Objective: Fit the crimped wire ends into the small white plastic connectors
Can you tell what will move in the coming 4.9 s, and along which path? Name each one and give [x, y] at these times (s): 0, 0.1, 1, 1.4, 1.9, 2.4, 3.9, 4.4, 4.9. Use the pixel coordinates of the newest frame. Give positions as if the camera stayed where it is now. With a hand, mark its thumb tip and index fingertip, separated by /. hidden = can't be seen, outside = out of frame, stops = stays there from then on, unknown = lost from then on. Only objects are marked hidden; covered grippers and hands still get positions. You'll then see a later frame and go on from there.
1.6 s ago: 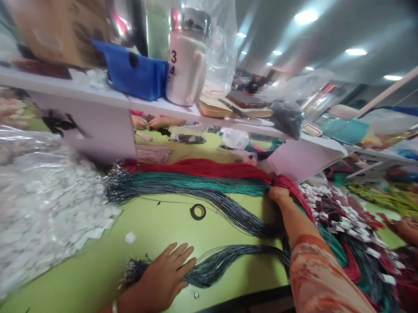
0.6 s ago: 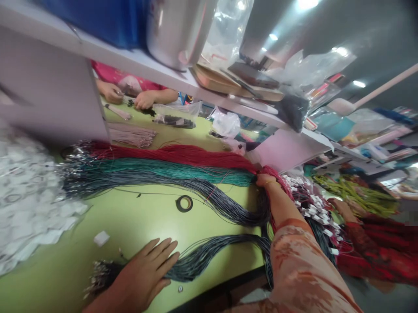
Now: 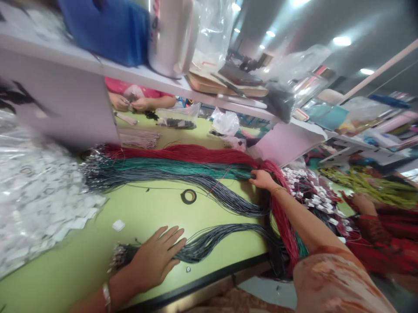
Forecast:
small bundle of green wires: [235, 173] [234, 174] [234, 183] [233, 183] [226, 181] [219, 180] [207, 184] [209, 185] [200, 188]
left hand: [176, 259]/[186, 243] [175, 259]/[186, 243] [177, 266]/[185, 245] [171, 243]/[174, 216] [141, 179]/[142, 168] [124, 165]/[127, 165] [158, 164]/[157, 162] [158, 165]/[160, 160] [159, 164]/[163, 158]
right hand: [251, 180]/[253, 178] [248, 181]/[248, 178] [183, 182]/[182, 177] [167, 168]/[171, 168] [150, 157]/[160, 163] [150, 167]/[151, 166] [126, 158]/[140, 170] [133, 150]/[146, 166] [159, 141]/[172, 157]

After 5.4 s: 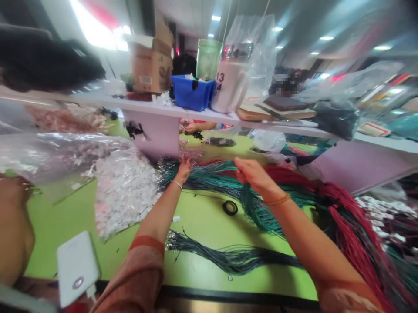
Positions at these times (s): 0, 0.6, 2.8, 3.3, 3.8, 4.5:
small bundle of green wires: [253, 204] [264, 238] [241, 241] stops
right hand: [233, 158]/[241, 171] [226, 209]/[232, 212] unknown

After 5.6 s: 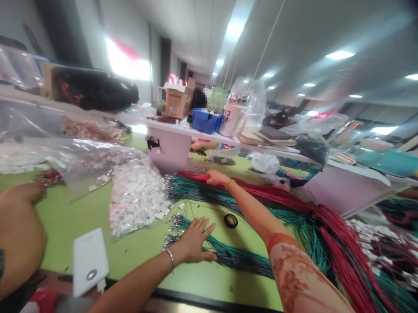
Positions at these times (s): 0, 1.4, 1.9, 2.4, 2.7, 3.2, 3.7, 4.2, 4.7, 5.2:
small bundle of red wires: [255, 191] [253, 200] [267, 204] [262, 217] [264, 221] [256, 229] [247, 243] [246, 257] [260, 253] [260, 253]
single loose dark wire: [205, 206] [205, 206] [205, 206] [205, 206] [205, 206] [205, 206] [205, 206] [205, 206] [187, 206] hidden
left hand: [216, 260]/[214, 225] [206, 189]/[206, 182] [209, 196]/[208, 183] [186, 189]/[193, 181] [194, 192]/[194, 187] [200, 259]/[194, 253] [200, 242]/[205, 233] [209, 253]/[207, 232] [211, 293]/[212, 246] [215, 267]/[210, 237]
right hand: [210, 182]/[210, 181] [205, 173]/[206, 182] [226, 175]/[227, 186] [232, 197]/[229, 206] [236, 200]/[232, 206] [223, 221]/[223, 220] [208, 251]/[209, 248] [244, 262]/[246, 250] [185, 211]/[182, 209] [204, 186]/[204, 184]

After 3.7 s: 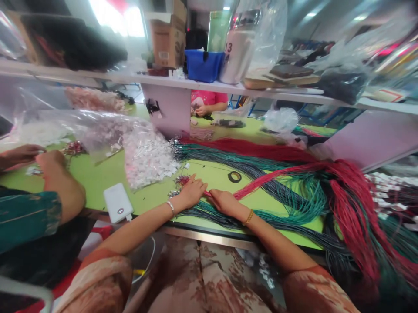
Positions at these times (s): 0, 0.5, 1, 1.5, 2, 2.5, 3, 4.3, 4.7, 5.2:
small bundle of dark gray wires: [232, 224] [232, 224] [232, 224] [232, 224] [232, 224] [232, 224] [232, 224] [232, 224] [227, 205] [229, 211]
small bundle of green wires: [258, 215] [258, 215] [258, 215] [258, 215] [258, 215] [258, 215] [258, 215] [258, 215] [258, 215] [244, 206]
small bundle of red wires: [245, 191] [244, 202] [257, 199] [257, 199] [249, 196] [249, 184] [248, 185] [247, 184] [242, 185] [242, 185]
single loose dark wire: hidden [202, 166] [193, 168] hidden hidden hidden hidden hidden hidden hidden
left hand: [203, 192]/[208, 187] [211, 200]/[210, 186] [212, 225]/[214, 195] [216, 210]/[213, 190] [216, 196]/[213, 180] [219, 197]/[220, 178] [217, 210]/[227, 200] [227, 205]/[228, 199] [216, 211]/[222, 204] [209, 212]/[208, 207]
right hand: [210, 199]/[212, 197] [243, 207]/[246, 198] [189, 170]/[188, 169] [207, 148]/[207, 146] [253, 189]/[249, 185] [255, 174]/[252, 171] [249, 185]/[250, 183] [217, 181]/[216, 181] [209, 183]/[209, 177] [208, 195]/[208, 192]

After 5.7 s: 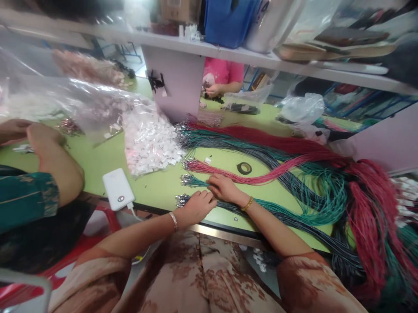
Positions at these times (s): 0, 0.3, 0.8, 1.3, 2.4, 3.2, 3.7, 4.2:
small bundle of dark gray wires: [235, 210] [238, 205] [249, 210] stops
small bundle of red wires: [251, 181] [251, 181] [261, 185] [258, 183] [254, 183] stops
left hand: [210, 204]/[211, 202] [215, 196]/[211, 188] [221, 189]/[218, 185] [200, 166]/[197, 167] [181, 148]/[175, 145] [186, 162]/[183, 148] [184, 168]/[188, 167] [189, 158]/[190, 156]
right hand: [210, 187]/[209, 186] [217, 181]/[215, 182] [227, 179]/[220, 176] [220, 170]/[216, 168] [192, 131]/[196, 123] [208, 182]/[206, 181] [210, 185]/[208, 187] [202, 179]/[202, 180]

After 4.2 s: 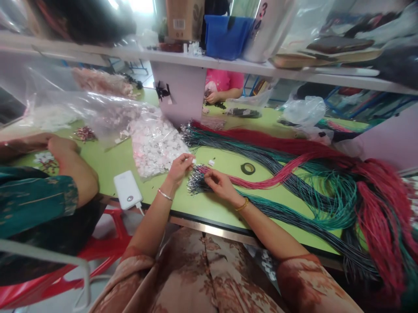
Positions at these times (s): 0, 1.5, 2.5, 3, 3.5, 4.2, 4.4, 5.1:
small white plastic connector: [194, 161] [206, 176] [208, 175] [206, 175] [205, 173] [208, 175] stops
left hand: [194, 160]/[194, 158] [208, 174]/[204, 173] [211, 174]/[208, 174] [207, 173]/[205, 172] [206, 172]/[204, 170] [209, 173]/[206, 172] [208, 173]/[207, 172] [211, 175]/[210, 175]
right hand: [206, 179]/[206, 181] [207, 176]/[210, 181] [215, 172]/[218, 176] [209, 164]/[211, 167] [213, 172]/[217, 178] [212, 175]/[214, 179] [210, 176]/[212, 181] [223, 164]/[223, 167]

